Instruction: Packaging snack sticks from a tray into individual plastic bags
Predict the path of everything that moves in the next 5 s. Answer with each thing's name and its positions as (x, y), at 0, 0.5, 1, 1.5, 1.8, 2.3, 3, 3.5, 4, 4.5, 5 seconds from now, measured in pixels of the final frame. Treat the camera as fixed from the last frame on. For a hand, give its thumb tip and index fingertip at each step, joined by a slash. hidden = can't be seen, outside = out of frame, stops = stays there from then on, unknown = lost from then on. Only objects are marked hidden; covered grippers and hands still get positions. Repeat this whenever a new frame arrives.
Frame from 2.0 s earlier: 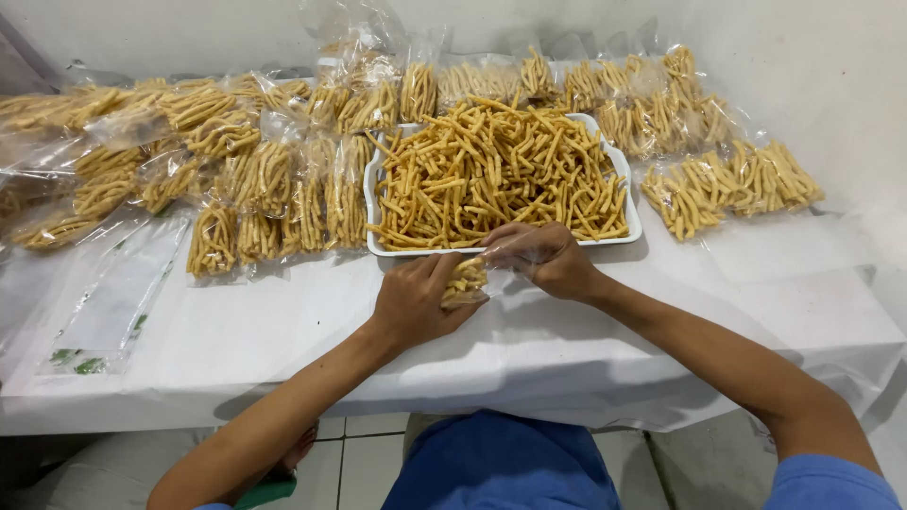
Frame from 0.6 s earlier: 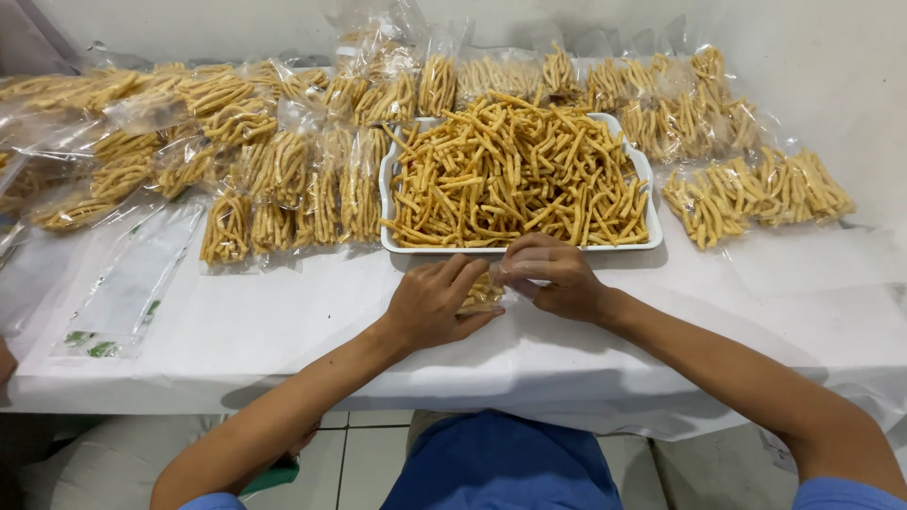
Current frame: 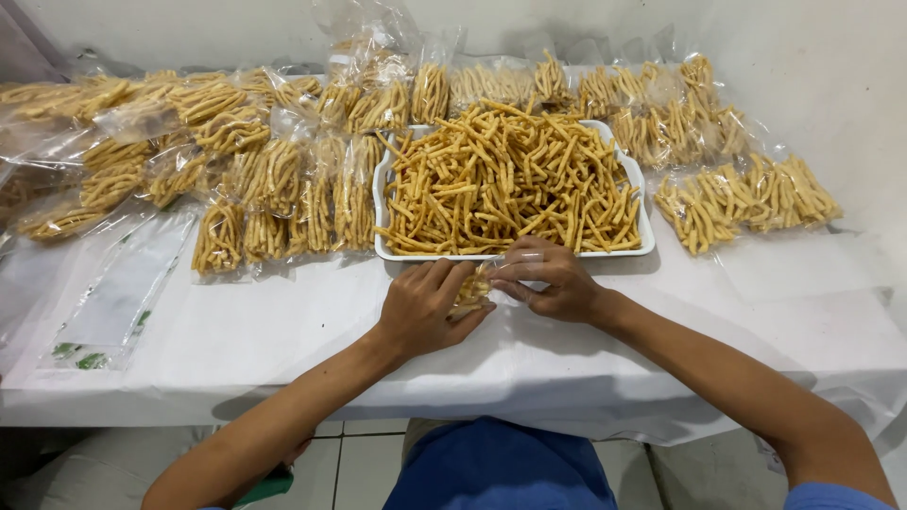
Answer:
clear plastic bag partly filled with snack sticks: (475, 286) (469, 292) (469, 279) stops
yellow snack stick: hidden hidden hidden hidden hidden hidden (567, 180) (562, 208) (526, 239) (496, 236) (478, 262)
left hand: (491, 306)/(476, 270) (487, 310)/(472, 270) (479, 301)/(460, 260) (472, 295)/(451, 262) (466, 295)/(450, 259) (460, 296)/(448, 261) (465, 300)/(448, 263) (466, 292)/(443, 260) (469, 293)/(446, 256) (467, 287)/(451, 248) (473, 293)/(459, 253)
right hand: (493, 282)/(491, 281) (501, 285)/(476, 284) (509, 272)/(499, 266) (527, 254)/(532, 252) (528, 248)/(540, 252) (535, 212)/(534, 186) (575, 177)/(584, 188) (597, 176)/(599, 175) (545, 204)/(549, 202) (526, 230)/(527, 220) (509, 262)/(512, 251)

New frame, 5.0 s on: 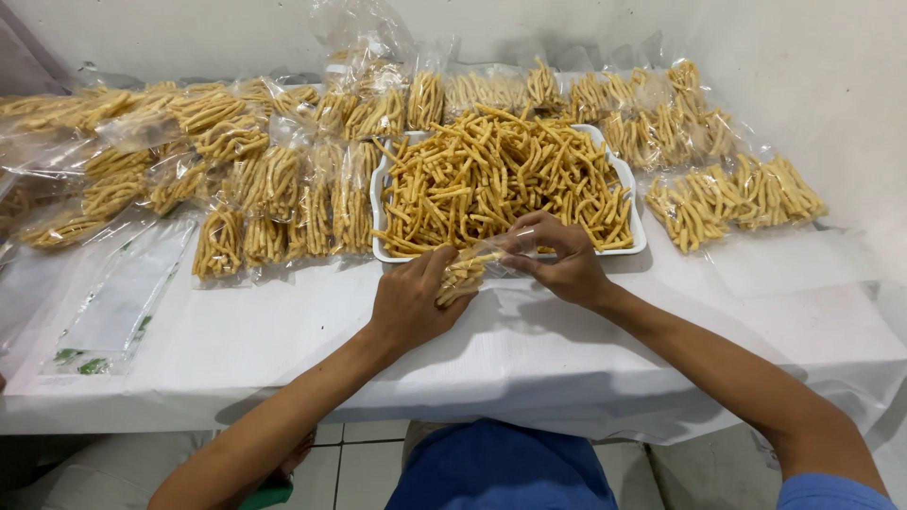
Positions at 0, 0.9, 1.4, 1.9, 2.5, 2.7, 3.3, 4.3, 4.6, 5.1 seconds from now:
clear plastic bag partly filled with snack sticks: (462, 275) (476, 302) (471, 287) (471, 285) (464, 276) (465, 276) (462, 276) (461, 265) stops
left hand: (470, 292)/(456, 253) (485, 319)/(490, 279) (480, 310)/(475, 260) (481, 306)/(474, 257) (466, 299)/(455, 256) (465, 299)/(455, 258) (467, 299)/(453, 257) (455, 277)/(445, 249) (454, 282)/(442, 248) (473, 290)/(452, 247)
right hand: (505, 262)/(508, 250) (494, 292)/(499, 284) (517, 256)/(495, 264) (528, 260)/(485, 269) (540, 213)/(553, 221) (557, 178)/(581, 174) (579, 183)/(585, 179) (562, 183)/(564, 181) (572, 186)/(574, 186) (580, 216)/(576, 222)

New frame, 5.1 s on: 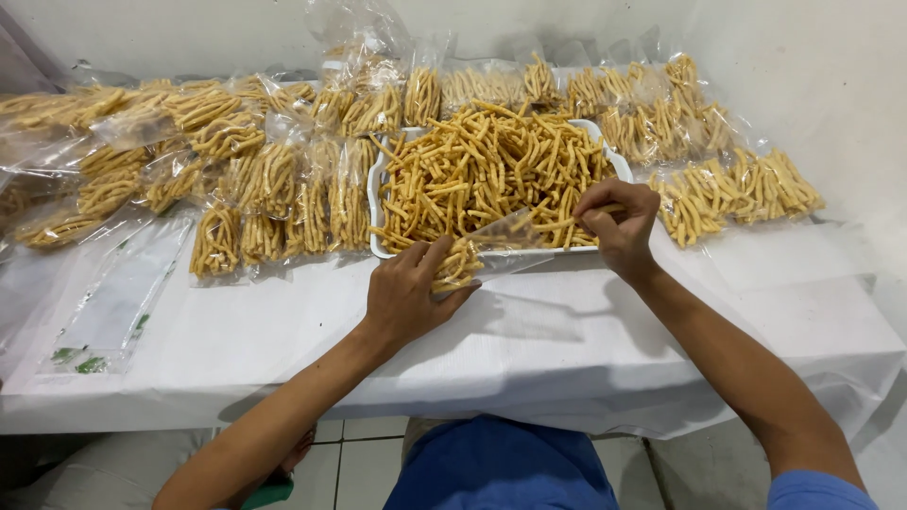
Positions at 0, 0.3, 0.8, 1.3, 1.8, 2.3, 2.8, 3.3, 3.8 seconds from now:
clear plastic bag partly filled with snack sticks: (459, 264) (457, 270) (457, 275) (456, 281) (460, 280) (458, 278) (458, 282) (462, 284) (463, 292)
yellow snack stick: (554, 225) (519, 241) (493, 248) (483, 255) (480, 260) (489, 256) (483, 265) (488, 264) (474, 280)
left hand: (472, 286)/(450, 243) (471, 288)/(448, 248) (476, 303)/(451, 249) (475, 296)/(456, 254) (469, 297)/(457, 258) (470, 296)/(453, 255) (471, 297)/(458, 260) (476, 297)/(469, 256) (478, 306)/(476, 261)
right hand: (579, 211)/(574, 217) (542, 227)/(545, 219) (527, 233)/(528, 227) (515, 257)/(512, 256) (510, 256)/(508, 244) (515, 247)/(517, 235) (515, 258)/(514, 251) (517, 253)/(510, 245) (505, 274)/(501, 264)

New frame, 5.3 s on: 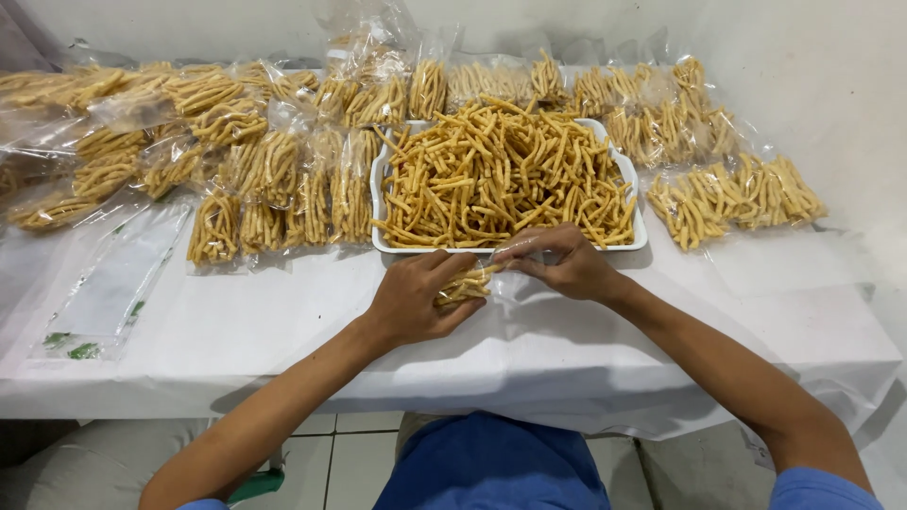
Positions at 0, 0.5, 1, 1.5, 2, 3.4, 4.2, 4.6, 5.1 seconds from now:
clear plastic bag partly filled with snack sticks: (465, 285) (469, 289) (466, 275) (464, 272) (462, 269) (456, 266) stops
curved yellow snack stick: hidden hidden hidden hidden hidden hidden hidden (590, 166) (533, 215)
left hand: (481, 302)/(479, 259) (483, 306)/(483, 265) (478, 291)/(469, 252) (474, 296)/(463, 249) (472, 288)/(458, 251) (470, 285)/(450, 247) stops
right hand: (507, 267)/(496, 261) (499, 272)/(487, 272) (501, 256)/(492, 246) (504, 259)/(488, 254) (521, 242)/(524, 253) (534, 207)/(551, 184) (573, 174)/(574, 171) (623, 157)/(624, 159) (563, 207)/(568, 204)

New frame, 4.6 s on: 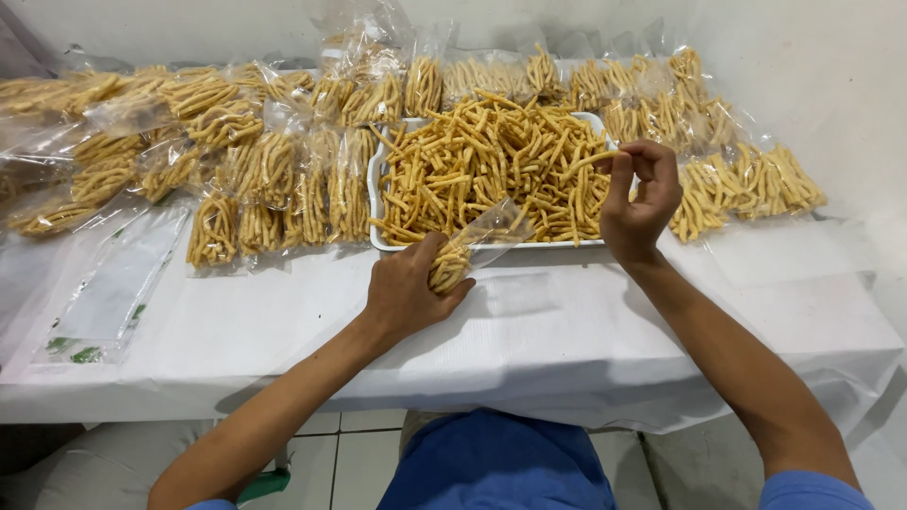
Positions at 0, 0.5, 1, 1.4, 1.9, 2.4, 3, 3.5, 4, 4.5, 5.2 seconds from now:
clear plastic bag partly filled with snack sticks: (453, 262) (453, 264) (455, 265) (457, 269) (462, 262) (462, 262) (457, 261) (460, 271) (466, 286) (467, 279) (465, 273)
curved yellow snack stick: (587, 160) (531, 210) (482, 243) (478, 251) (486, 236) (481, 241) (482, 240) (476, 259) (472, 282) (472, 269) hidden
left hand: (465, 284)/(446, 244) (467, 281)/(448, 244) (467, 285)/(453, 241) (468, 285)/(456, 244) (455, 283)/(466, 233) (471, 284)/(458, 230) (468, 284)/(448, 233) (472, 290)/(456, 248) (475, 299)/(471, 261) (476, 292)/(465, 250) (471, 287)/(457, 242)
right hand: (620, 150)/(621, 152) (561, 202)/(566, 199) (507, 252)/(505, 250) (500, 267)/(500, 266) (514, 240)/(512, 239) (514, 241)/(515, 236) (515, 244)/(512, 233) (507, 262)/(505, 254) (498, 274)/(493, 273) (497, 261)/(496, 256) (519, 236)/(511, 257)

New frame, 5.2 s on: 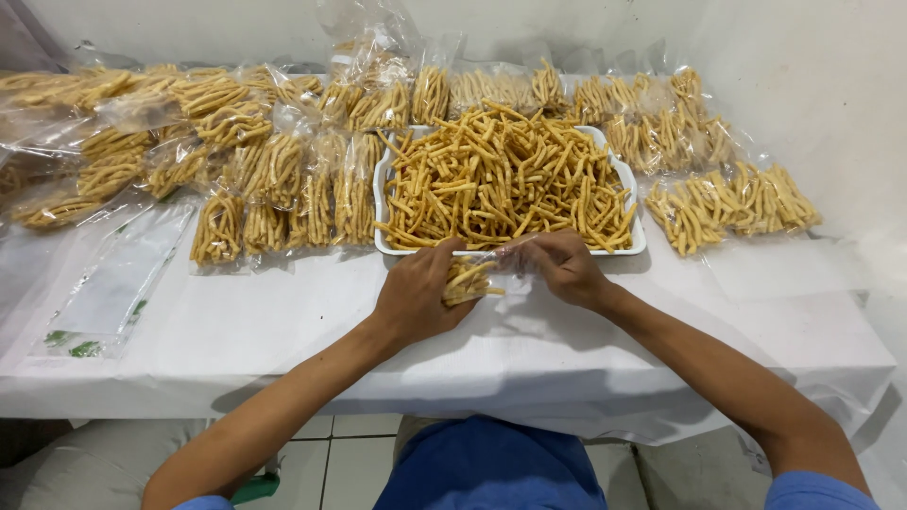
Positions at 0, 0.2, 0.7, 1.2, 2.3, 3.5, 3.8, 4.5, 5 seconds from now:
yellow snack stick: hidden hidden hidden hidden hidden hidden (587, 221) (569, 226) (500, 249)
left hand: (474, 294)/(462, 248) (471, 296)/(460, 255) (456, 296)/(450, 256) (455, 299)/(451, 260) (455, 300)/(452, 261) (456, 299)/(452, 258) (460, 295)/(454, 263) (469, 290)/(450, 255) (470, 295)/(454, 250)
right hand: (523, 245)/(515, 265) (517, 265)/(503, 271) (525, 247)/(526, 261) (536, 193)/(555, 166) (564, 187)/(566, 164) (625, 161)/(620, 159) (605, 210)/(605, 216) (601, 217)/(600, 220) (535, 246)/(538, 253)

